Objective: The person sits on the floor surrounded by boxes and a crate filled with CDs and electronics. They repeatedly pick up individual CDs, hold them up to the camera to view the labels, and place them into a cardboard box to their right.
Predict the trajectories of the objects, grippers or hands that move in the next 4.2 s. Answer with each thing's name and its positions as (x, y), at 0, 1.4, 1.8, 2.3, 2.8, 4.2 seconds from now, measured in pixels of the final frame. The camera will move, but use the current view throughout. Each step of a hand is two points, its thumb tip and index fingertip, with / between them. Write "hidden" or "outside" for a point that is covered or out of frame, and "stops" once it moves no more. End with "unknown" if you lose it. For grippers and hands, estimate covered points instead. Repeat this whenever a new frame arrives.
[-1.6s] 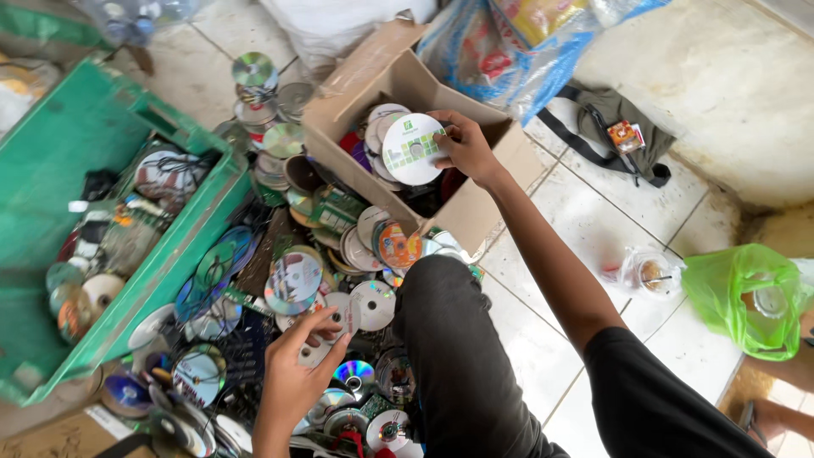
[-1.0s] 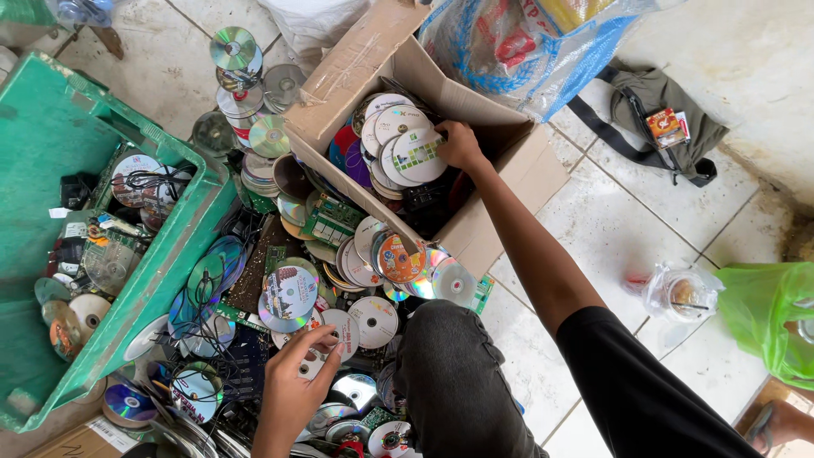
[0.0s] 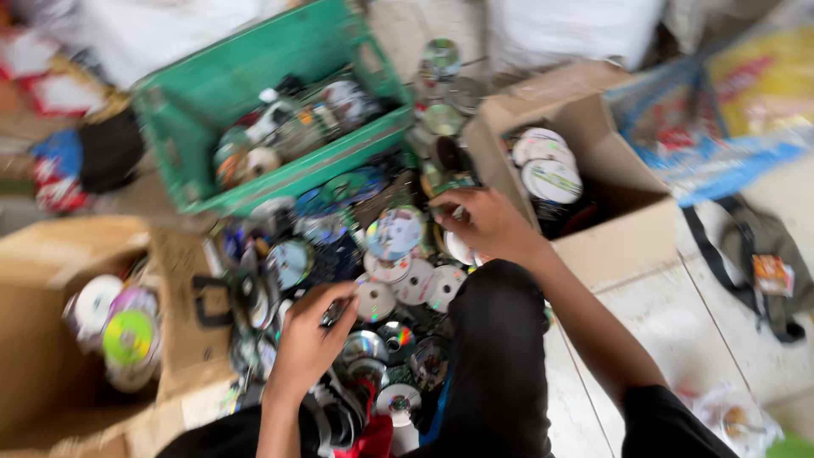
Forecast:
pale gold CD: hidden (241, 286) (248, 284) (255, 291) (322, 251) (336, 295)
left hand: (354, 304)/(357, 290) (268, 297)/(259, 300) (270, 285)/(257, 292) (283, 282)/(267, 296) (305, 257)/(307, 257) (288, 282)/(291, 258)
right hand: (440, 219)/(431, 208) (280, 310)/(269, 315) (275, 306)/(268, 309) (281, 303)/(274, 304) (334, 264)/(320, 250) (370, 295)/(356, 245)

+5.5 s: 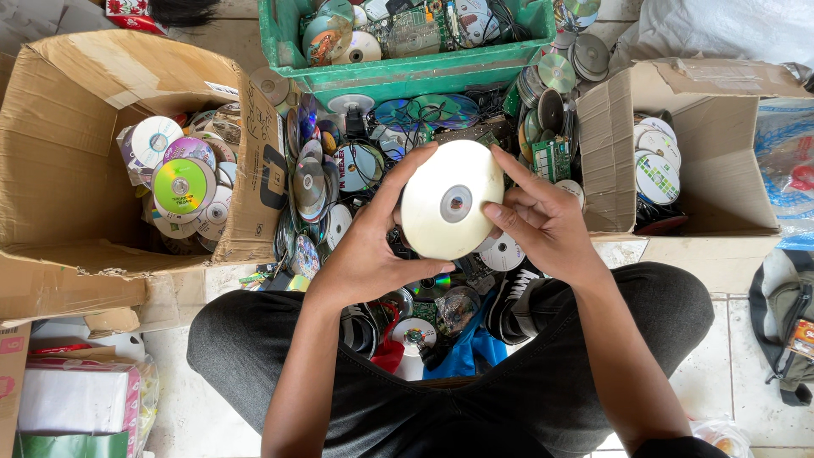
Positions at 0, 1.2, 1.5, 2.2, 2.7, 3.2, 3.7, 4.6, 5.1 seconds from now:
pale gold CD: (454, 201) (452, 201) (450, 196) (450, 192) (465, 183) (627, 168) (686, 195) (649, 202) (649, 202)
left hand: (454, 266)/(431, 152) (448, 267)/(422, 149) (442, 252)/(418, 145) (443, 241)/(421, 149) (464, 239)/(432, 135) (607, 217)/(606, 122) (658, 206)/(661, 170) (662, 202)/(653, 200) (439, 224)/(444, 205)
right hand: (490, 214)/(498, 149) (493, 214)/(494, 155) (494, 216)/(502, 150) (493, 211)/(505, 154) (508, 196)/(514, 135) (667, 185)/(679, 135) (721, 192)/(721, 181) (669, 195)/(664, 190) (520, 222)/(519, 228)

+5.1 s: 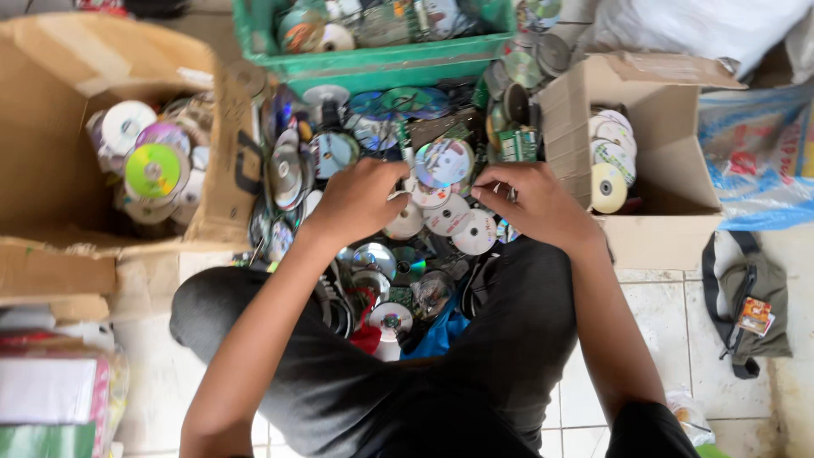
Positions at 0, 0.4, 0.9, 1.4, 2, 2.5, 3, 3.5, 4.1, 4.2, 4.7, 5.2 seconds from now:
blue Business Forecasting CD: hidden (282, 172) (282, 172) (282, 172) (292, 157) (357, 112) (446, 160) (444, 177) (439, 156) (437, 161) (434, 176) (436, 191)
left hand: (405, 196)/(410, 179) (332, 184)/(337, 159) (330, 183)/(329, 179) (314, 188)/(320, 191) (292, 152)/(288, 163) (346, 118)/(340, 98) (421, 179)/(417, 116) (448, 179)/(443, 109) (429, 210)/(405, 101) (429, 217)/(407, 104) (423, 230)/(413, 115) (424, 251)/(417, 124)
right hand: (476, 187)/(476, 194) (421, 199)/(415, 200) (328, 168)/(325, 168) (306, 160)/(309, 152) (304, 147)/(301, 141) (399, 129)/(377, 118) (498, 161)/(496, 143) (482, 176)/(475, 163) (459, 202)/(492, 103) (458, 208)/(484, 110) (452, 237)/(473, 127) (450, 255)/(470, 138)

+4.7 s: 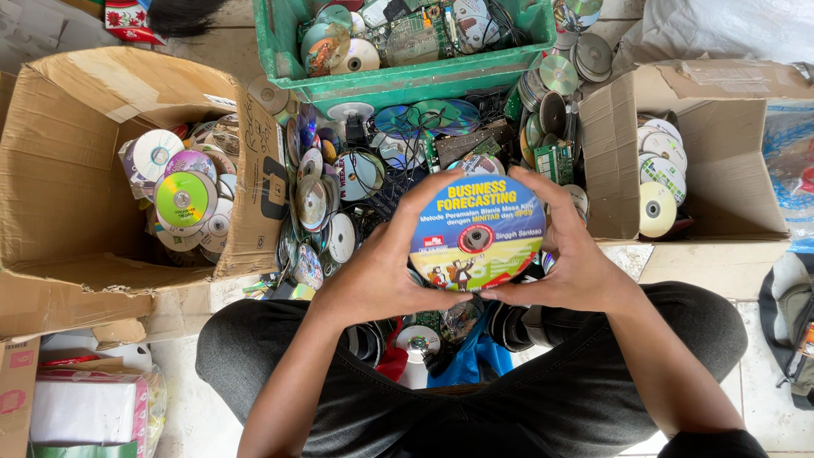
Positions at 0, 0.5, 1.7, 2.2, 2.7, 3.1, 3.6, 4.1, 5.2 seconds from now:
blue Business Forecasting CD: (476, 235) (478, 251) (474, 255) (474, 257) (474, 249) stops
left hand: (465, 299)/(454, 176) (467, 324)/(458, 184) (462, 325)/(459, 184) (457, 318)/(465, 197) (465, 321)/(455, 186) (466, 319)/(457, 182) (469, 321)/(455, 183) (464, 312)/(456, 177) (460, 306)/(456, 182)
right hand: (494, 296)/(519, 177) (491, 312)/(515, 188) (488, 321)/(504, 191) (486, 315)/(506, 198) (489, 315)/(502, 184) (489, 315)/(504, 184) (491, 314)/(501, 183) (486, 311)/(496, 179) (488, 308)/(499, 183)

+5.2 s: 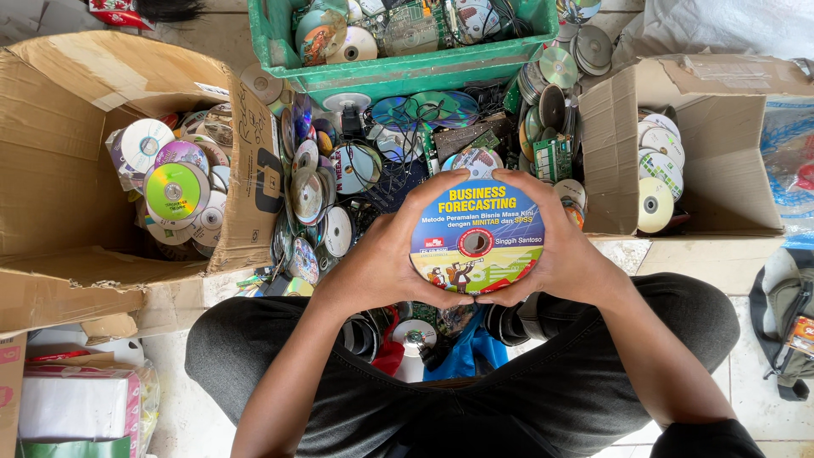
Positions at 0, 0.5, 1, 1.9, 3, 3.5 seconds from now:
blue Business Forecasting CD: (476, 240) (476, 241) (478, 242) (476, 239) (457, 204) (200, 193)
left hand: (464, 303)/(462, 176) (458, 296)/(458, 174) (463, 292)/(461, 187) (457, 293)/(459, 179) (413, 201)/(414, 168) (183, 229)/(154, 198)
right hand: (491, 304)/(504, 178) (487, 299)/(507, 186) (488, 292)/(512, 190) (487, 294)/(505, 183) (465, 266)/(483, 136) (262, 216)/(227, 152)

